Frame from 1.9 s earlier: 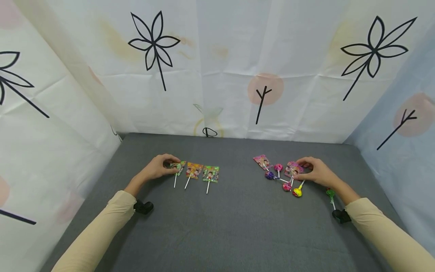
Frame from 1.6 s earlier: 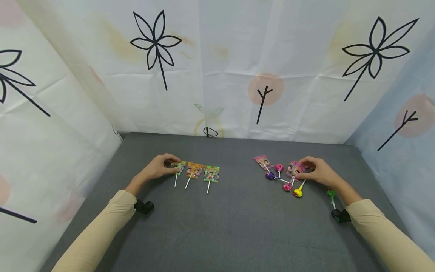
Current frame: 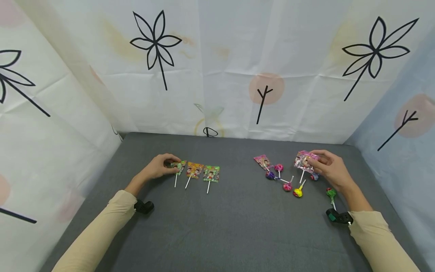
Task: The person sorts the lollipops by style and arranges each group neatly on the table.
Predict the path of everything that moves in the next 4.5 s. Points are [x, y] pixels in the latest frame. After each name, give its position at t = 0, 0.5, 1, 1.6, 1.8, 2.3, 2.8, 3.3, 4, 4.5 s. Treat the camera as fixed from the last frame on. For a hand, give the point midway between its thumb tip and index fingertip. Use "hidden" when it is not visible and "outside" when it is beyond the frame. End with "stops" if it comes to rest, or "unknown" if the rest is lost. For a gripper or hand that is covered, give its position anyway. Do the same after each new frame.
flat lollipop in pink-purple wrapper: [305, 161] [307, 159] [302, 155] [289, 158] [281, 163] [251, 171] [234, 175] [231, 175] stops
right hand: [309, 158] [311, 155] [306, 152] [291, 156] [283, 160] [252, 169] [235, 172] [232, 171] stops

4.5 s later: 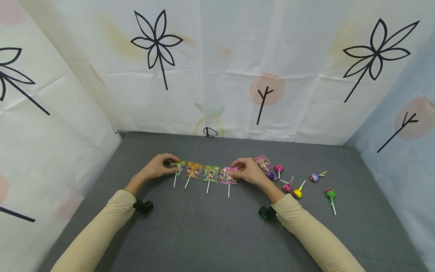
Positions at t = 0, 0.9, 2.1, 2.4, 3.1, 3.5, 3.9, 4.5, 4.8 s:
right hand: [230, 172] [242, 162] [260, 158] [262, 158] [261, 160] [260, 161] [261, 162] [262, 160] [265, 158]

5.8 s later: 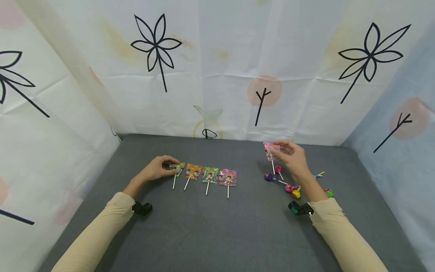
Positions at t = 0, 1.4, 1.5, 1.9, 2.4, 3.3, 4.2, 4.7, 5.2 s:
flat lollipop in pink wrapper: [271, 150] [242, 170] [239, 172] [222, 178] [206, 185] [196, 191] [235, 176] [244, 178] [245, 180]
right hand: [272, 148] [243, 172] [239, 173] [222, 178] [206, 184] [195, 190] [236, 175] [244, 176] [245, 178]

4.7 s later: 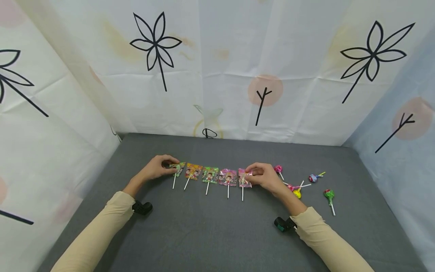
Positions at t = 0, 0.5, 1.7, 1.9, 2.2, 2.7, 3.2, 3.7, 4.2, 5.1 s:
round pink lollipop: [278, 169] [278, 169] [278, 169] [278, 169] [278, 169] [278, 169] [278, 169] [279, 168] [278, 164] [261, 168]
right hand: [244, 176] [245, 179] [245, 180] [245, 181] [251, 175] [272, 163] [275, 170] [278, 168] [277, 164] [260, 168]

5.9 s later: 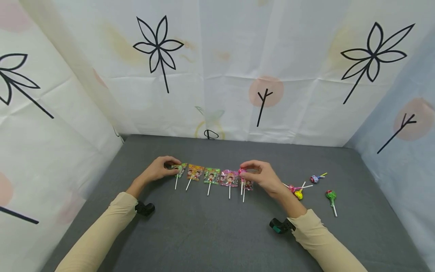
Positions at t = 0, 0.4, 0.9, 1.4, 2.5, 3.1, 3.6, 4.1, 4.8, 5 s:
round pink lollipop: [243, 173] [229, 175] [202, 181] [179, 195] [168, 206] [169, 207] [171, 204] stops
left hand: [178, 169] [178, 169] [178, 169] [178, 168] [178, 168] [178, 168] [178, 169] [177, 167] [168, 174] [165, 182]
right hand: [241, 172] [227, 175] [199, 183] [176, 195] [166, 206] [166, 207] [167, 206] [169, 204] [193, 196] [207, 196]

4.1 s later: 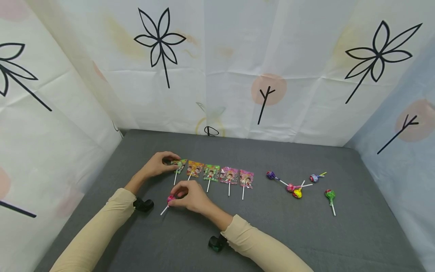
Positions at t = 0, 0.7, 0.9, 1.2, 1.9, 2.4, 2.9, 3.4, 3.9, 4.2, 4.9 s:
left hand: [177, 164] [168, 171] [165, 179] [168, 188] [171, 198] [170, 201] [169, 203] stops
right hand: [168, 200] [193, 193] [207, 193] [233, 191] [274, 191] [292, 189] [301, 182] [289, 175] [271, 174] [268, 176] [273, 172]

